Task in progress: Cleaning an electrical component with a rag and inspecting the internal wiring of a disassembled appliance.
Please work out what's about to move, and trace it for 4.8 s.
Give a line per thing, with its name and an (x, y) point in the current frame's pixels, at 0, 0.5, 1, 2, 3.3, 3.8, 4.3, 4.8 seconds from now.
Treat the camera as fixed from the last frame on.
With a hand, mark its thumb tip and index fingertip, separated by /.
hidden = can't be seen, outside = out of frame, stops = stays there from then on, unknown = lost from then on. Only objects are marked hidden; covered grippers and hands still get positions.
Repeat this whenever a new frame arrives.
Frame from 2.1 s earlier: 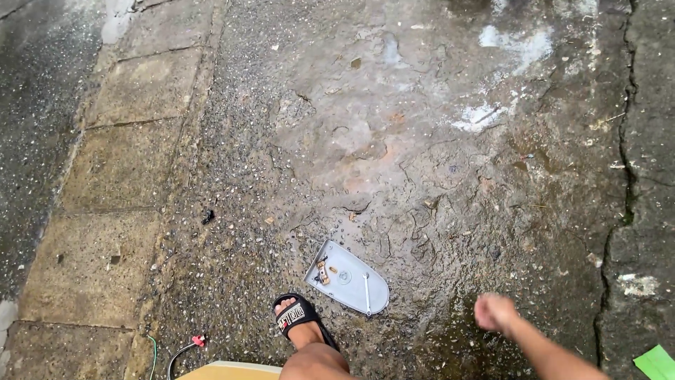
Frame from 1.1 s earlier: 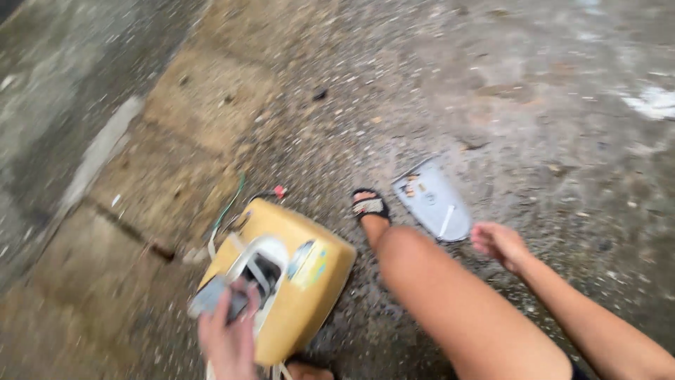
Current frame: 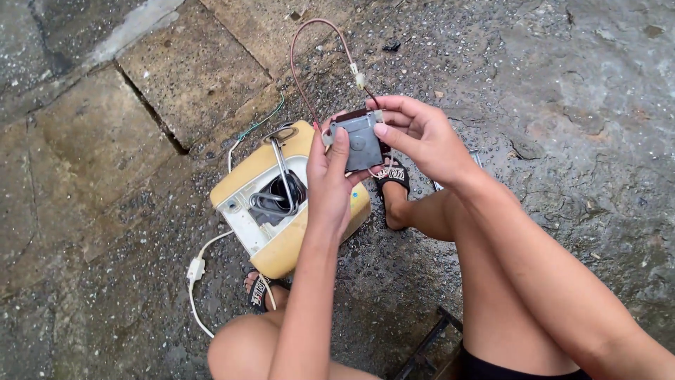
grey and maroon thermostat with wires: (358, 142) (298, 150) (309, 157) (286, 174) (273, 186) (266, 197) (258, 208) (301, 167)
stained beige rag: hidden hidden hidden hidden hidden hidden (465, 202) (323, 113)
left hand: (339, 130)/(341, 117) (294, 151)/(280, 139) (292, 146)/(300, 139) (297, 184)/(279, 166) (282, 189)/(275, 171) unknown
right hand: (380, 130)/(372, 100) (357, 119)/(353, 104) (364, 120)/(351, 128) (571, 280)/(565, 276) (643, 242)/(623, 233) (602, 252)/(566, 238) (492, 178)/(469, 183) (312, 121)/(308, 100)

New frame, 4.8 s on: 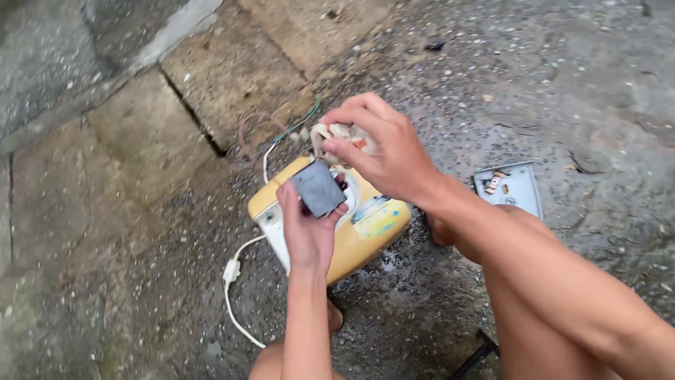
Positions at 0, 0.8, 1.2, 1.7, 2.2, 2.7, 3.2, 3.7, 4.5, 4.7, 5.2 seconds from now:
grey and maroon thermostat with wires: (317, 189) (277, 185) (277, 186) (261, 185) (267, 185) (271, 186) (275, 193) (277, 194) (280, 195) (282, 198) (288, 202)
stained beige rag: (340, 141) (298, 174) (300, 136) (304, 157) (314, 164) (308, 192) (320, 195) (324, 190) (322, 200) (323, 197) (330, 201)
left hand: (284, 183)/(294, 179) (249, 176)/(261, 159) (240, 176)/(260, 156) (254, 176)/(245, 161) (280, 172)/(253, 166) (285, 176)/(262, 165) (251, 172)/(265, 162) (261, 169)/(269, 163) (260, 171)/(270, 165) (258, 172)/(278, 169) (268, 172)/(291, 174)
right hand: (328, 150)/(325, 128) (285, 168)/(291, 158) (289, 134)/(293, 131) (304, 141)/(292, 136) (313, 129)/(310, 142) (302, 183)/(304, 176) (294, 179)/(285, 160) (304, 176)/(294, 161) (297, 173)/(293, 164) (299, 170)/(297, 165) (307, 176)/(304, 172)

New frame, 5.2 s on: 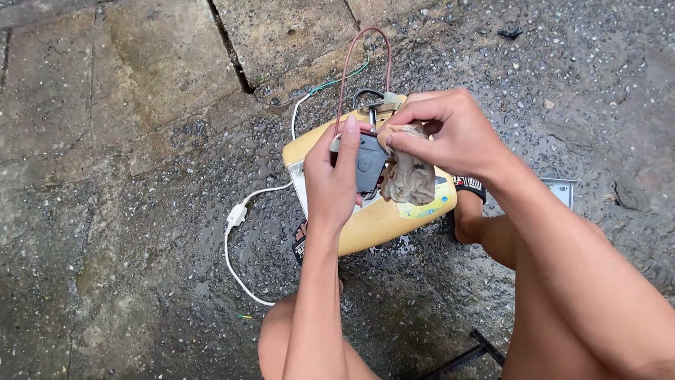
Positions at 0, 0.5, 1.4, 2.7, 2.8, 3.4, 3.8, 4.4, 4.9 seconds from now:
grey and maroon thermostat with wires: (364, 161) (363, 166) (363, 172) (348, 128) (349, 126) (352, 124) (351, 122) (352, 124) (346, 133)
stained beige rag: (408, 171) (414, 171) (404, 173) (373, 163) (373, 162) (377, 166) (374, 167) (374, 171) (379, 165)
left hand: (353, 122)/(371, 130) (351, 124)/(369, 134) (353, 129)/(365, 135) (323, 126)/(332, 98) (330, 127)/(335, 100) (334, 127)/(334, 94) (334, 127)/(336, 96) (337, 131)/(339, 101) (312, 127)/(332, 99)
right hand: (388, 136)/(387, 131) (389, 139)/(390, 138) (384, 140)/(386, 142) (364, 128)/(347, 85) (363, 130)/(347, 85) (366, 131)/(352, 89) (365, 131)/(351, 88) (363, 136)/(350, 92) (360, 130)/(354, 94)

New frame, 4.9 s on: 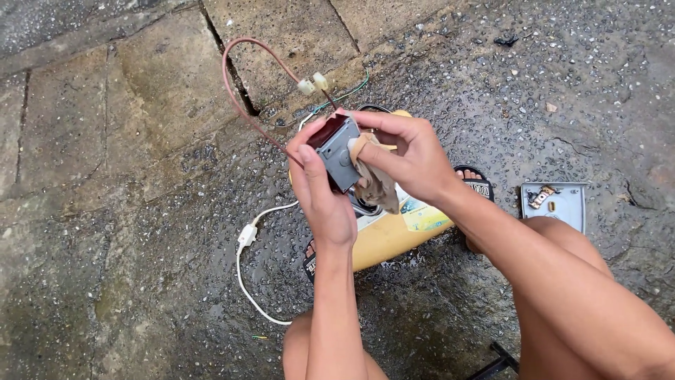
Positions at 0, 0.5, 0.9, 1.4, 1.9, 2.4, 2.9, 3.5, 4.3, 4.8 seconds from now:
grey and maroon thermostat with wires: (340, 152) (342, 154) (346, 158) (346, 159) (354, 163) (345, 159) (334, 157) (342, 136) (339, 138) (344, 143)
stained beige rag: (376, 178) (374, 180) (383, 183) (385, 182) (388, 180) (382, 177) (403, 159) (377, 203) (374, 187) (390, 182)
left hand: (306, 149)/(325, 121) (303, 146)/(323, 123) (303, 150)/(327, 127) (309, 148)/(335, 130) (317, 148)/(344, 132) (307, 148)/(332, 132) (294, 143)/(318, 119) (309, 141)/(306, 118) (315, 142)/(308, 119) (302, 139)/(310, 114)
right hand: (356, 147)/(348, 114) (365, 143)/(353, 121) (375, 138)/(358, 123) (363, 137)/(353, 114) (374, 132)/(364, 123) (366, 128)/(358, 128) (402, 91)/(391, 100) (351, 175)/(351, 111) (367, 149)/(349, 127) (388, 109)/(370, 129)

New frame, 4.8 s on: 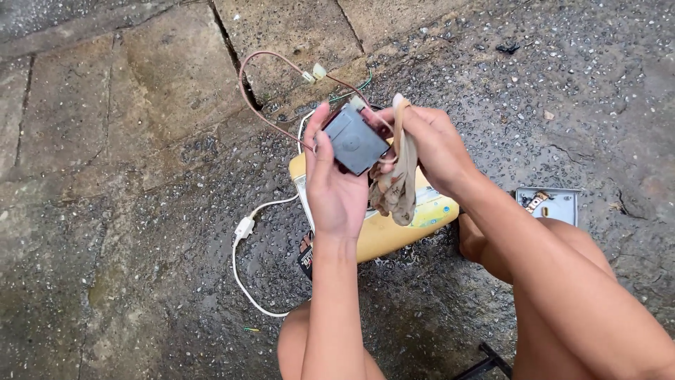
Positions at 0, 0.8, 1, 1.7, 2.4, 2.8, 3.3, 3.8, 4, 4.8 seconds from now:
grey and maroon thermostat with wires: (354, 139) (365, 171) (368, 168) (366, 170) (350, 157) (346, 156) (342, 156) (340, 171) (347, 168) (350, 145)
stained beige rag: (397, 182) (407, 202) (406, 197) (414, 204) (395, 210) (383, 208) (386, 208) (383, 184) (382, 217) (406, 187)
left hand: (314, 134)/(322, 110) (343, 122)/(364, 132) (345, 120)/(362, 130) (341, 129)/(343, 132) (317, 122)/(333, 120) (306, 137)/(317, 131) (309, 124)/(327, 123) (324, 126)/(342, 96) (317, 122)/(323, 92) (333, 131)/(339, 108)
right hand: (399, 108)/(380, 128) (387, 184)/(374, 139) (380, 167)/(371, 141) (376, 175)/(367, 144) (369, 189)/(350, 127) (376, 178)/(352, 141) (368, 177)/(352, 145) (360, 174)/(353, 114) (368, 170)/(346, 127) (392, 149)/(379, 83)

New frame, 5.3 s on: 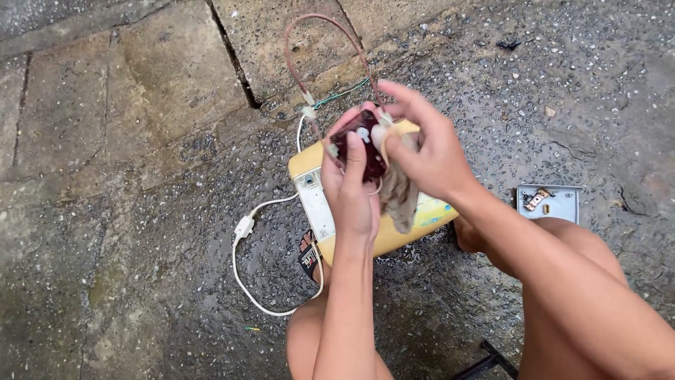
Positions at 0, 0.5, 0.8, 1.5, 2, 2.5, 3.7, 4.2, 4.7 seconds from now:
grey and maroon thermostat with wires: (359, 146) (364, 145) (363, 147) (367, 129) (371, 141) (360, 147) (359, 141) (356, 149) (361, 151)
stained beige rag: (399, 188) (405, 190) (411, 192) (401, 181) (408, 185) (402, 180) (395, 157) (396, 173) (396, 158)
left hand: (356, 138)/(356, 114) (364, 135)/(363, 113) (360, 137)/(359, 115) (353, 132)/(348, 110) (401, 143)/(357, 120) (365, 147)/(355, 119) (371, 142)/(352, 112) (354, 140)/(346, 117) (368, 143)/(362, 122)
right hand: (390, 139)/(377, 82) (392, 137)/(387, 83) (391, 147)/(387, 94) (378, 161)/(377, 95) (378, 130)/(369, 95) (386, 132)/(365, 108) (380, 135)/(375, 128) (380, 141)/(373, 130) (383, 141)/(383, 137)

